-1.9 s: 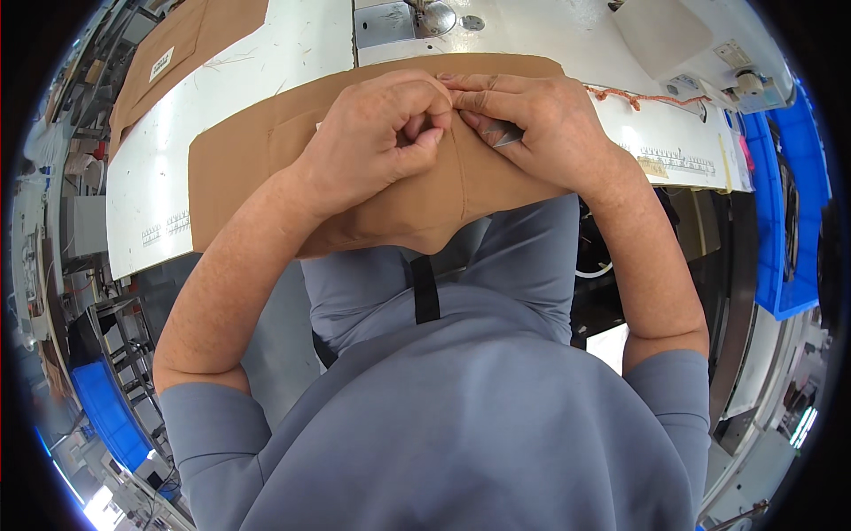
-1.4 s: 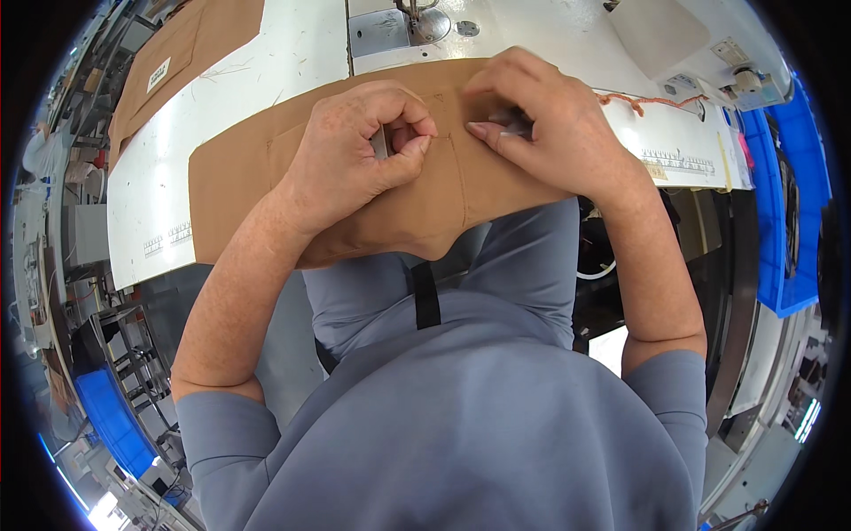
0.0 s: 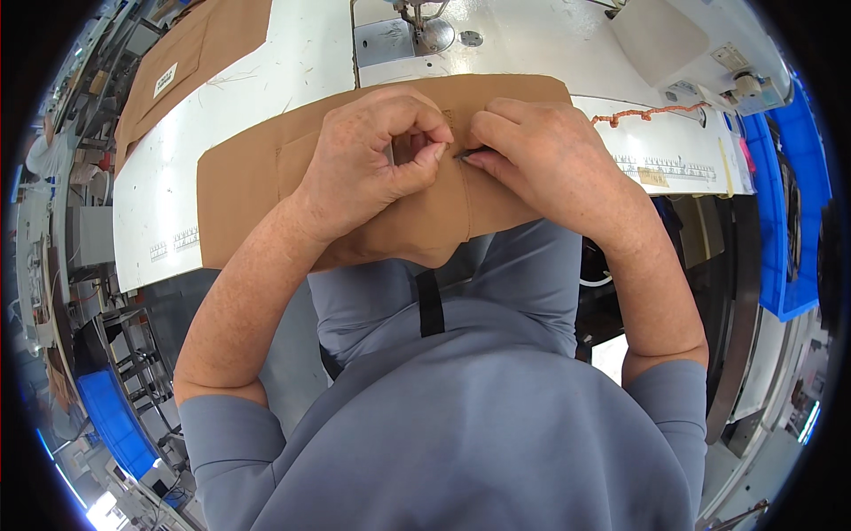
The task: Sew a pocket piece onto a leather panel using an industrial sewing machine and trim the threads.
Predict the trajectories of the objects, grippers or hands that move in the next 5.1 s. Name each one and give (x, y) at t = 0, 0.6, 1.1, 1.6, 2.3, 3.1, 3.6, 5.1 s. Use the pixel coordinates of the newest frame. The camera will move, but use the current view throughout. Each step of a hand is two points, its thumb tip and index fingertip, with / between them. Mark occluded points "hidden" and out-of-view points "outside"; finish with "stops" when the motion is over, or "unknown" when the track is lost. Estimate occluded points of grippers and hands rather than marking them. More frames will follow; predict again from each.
brown panel with labeled pocket: (396, 207) (400, 208) (409, 199) (391, 191) (387, 188) (387, 191) stops
black thread snips on orange cord: (476, 153) (527, 136) (560, 122) (515, 105) (474, 124) (468, 120) (479, 94) (487, 107)
left hand: (432, 147)/(435, 138) (442, 151)/(435, 131) (495, 246)/(511, 171) (429, 210)/(460, 156) (477, 242)/(478, 183) (473, 242)/(480, 183) (466, 241)/(475, 185) (432, 112)/(432, 101)
right hand: (477, 161)/(490, 143) (492, 156)/(496, 114) (517, 139)/(528, 97) (503, 102)/(509, 89) (468, 130)/(483, 121) (463, 121)/(481, 109) (467, 101)/(488, 93) (472, 114)/(479, 98)

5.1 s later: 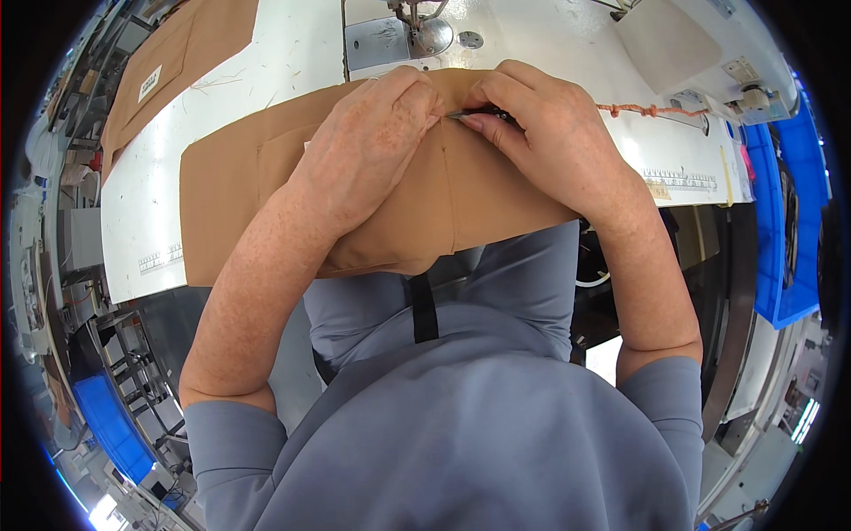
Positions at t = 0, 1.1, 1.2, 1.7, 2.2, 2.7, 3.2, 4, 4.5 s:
brown panel with labeled pocket: (383, 207) (383, 205) (382, 207) (384, 206) (383, 208) (383, 208) (382, 205) (366, 168) (368, 133)
black thread snips on orange cord: (487, 114) (491, 116) (492, 118) (488, 142) (486, 143) (482, 146) (634, 112) (652, 116) (652, 116)
left hand: (428, 119)/(428, 107) (419, 106)/(419, 98) (419, 107)/(419, 96) (439, 157)/(440, 141) (437, 143)/(431, 138) (430, 131)/(430, 126) (420, 99)/(420, 85) (408, 171)/(411, 94) (396, 112)/(403, 49)
right hand: (470, 122)/(478, 103) (477, 125)/(488, 105) (476, 130)/(488, 107) (474, 152)/(490, 135) (467, 152)/(484, 135) (465, 153)/(479, 135) (602, 107)/(625, 93) (446, 166)/(434, 93) (443, 107)/(434, 42)

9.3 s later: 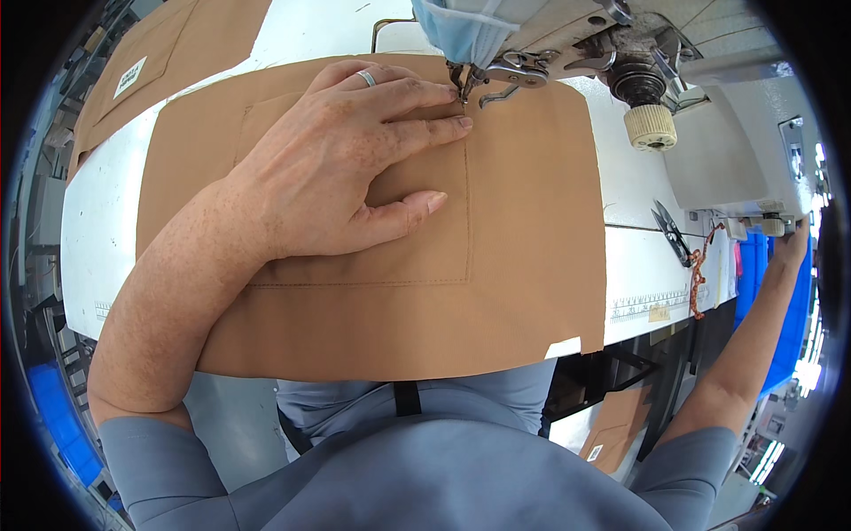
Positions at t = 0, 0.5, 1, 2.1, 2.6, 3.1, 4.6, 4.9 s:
left hand: (409, 193)/(459, 123) (408, 196)/(455, 127) (410, 196)/(461, 138) (411, 203)/(455, 145) (426, 222)/(458, 151) (431, 228)/(462, 148) (424, 230)/(453, 137) (421, 231)/(452, 136)
right hand: (803, 209)/(797, 195) (799, 215)/(793, 199) (798, 217)/(792, 197) (786, 213)/(783, 203) (572, 122)/(600, 114) (553, 111)/(564, 130) (488, 181)/(483, 144) (488, 182)/(482, 141)

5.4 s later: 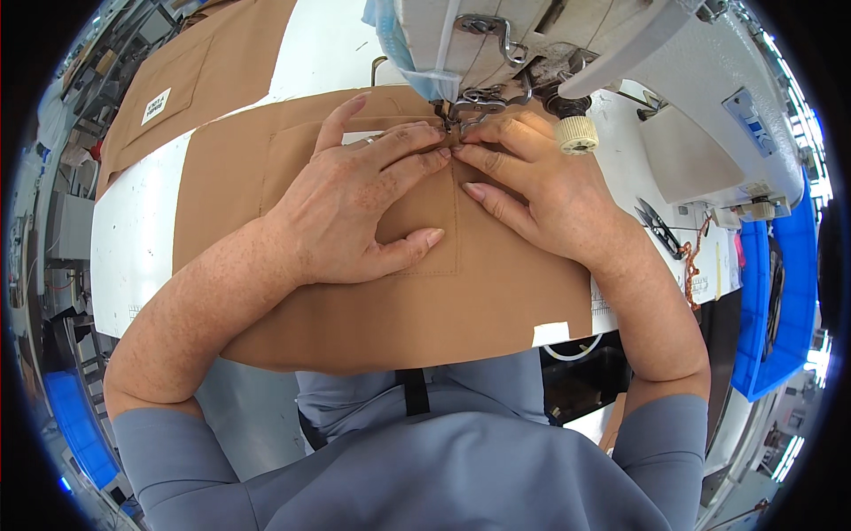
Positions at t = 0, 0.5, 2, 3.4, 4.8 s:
brown panel with labeled pocket: (383, 218) (386, 215) (387, 208) (385, 193) (389, 183)
right hand: (475, 190)/(469, 155) (476, 189)/(469, 154) (482, 199)/(471, 172) (480, 191)/(470, 158) (481, 191)/(471, 155)

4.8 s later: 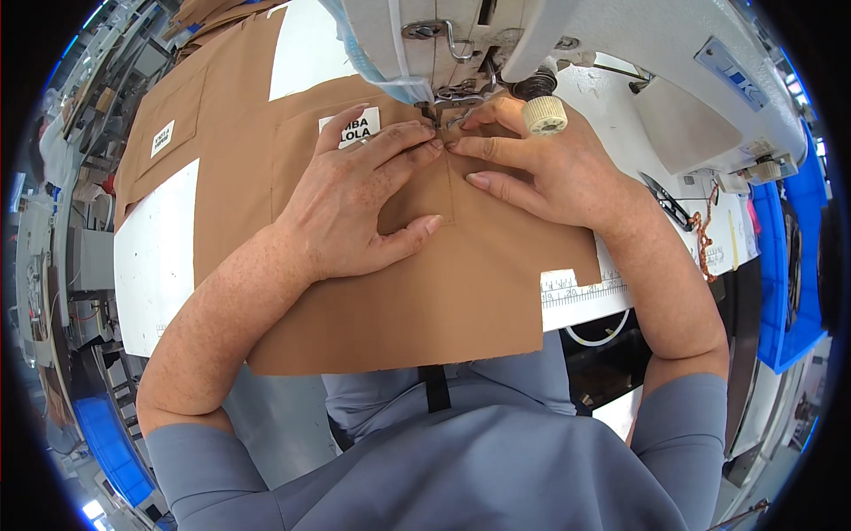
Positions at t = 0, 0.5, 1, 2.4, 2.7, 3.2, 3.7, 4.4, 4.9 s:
brown panel with labeled pocket: (390, 186) (384, 186) (385, 187) (385, 183) (385, 180) (384, 177) (385, 180) (386, 178) (374, 262)
left hand: (421, 223)/(432, 145) (427, 232)/(439, 157) (428, 232)/(440, 153) (432, 232)/(434, 153) (431, 228)/(433, 148) (432, 224)/(432, 146) (428, 230)/(430, 151) (427, 228)/(431, 148) (415, 335)/(437, 254)
right hand: (479, 184)/(465, 150) (476, 197)/(466, 151) (477, 196)/(465, 150) (480, 193)/(468, 145) (478, 189)/(464, 143) (542, 72)/(519, 94) (534, 91)/(512, 84) (503, 117)/(506, 118) (500, 148)/(502, 132)

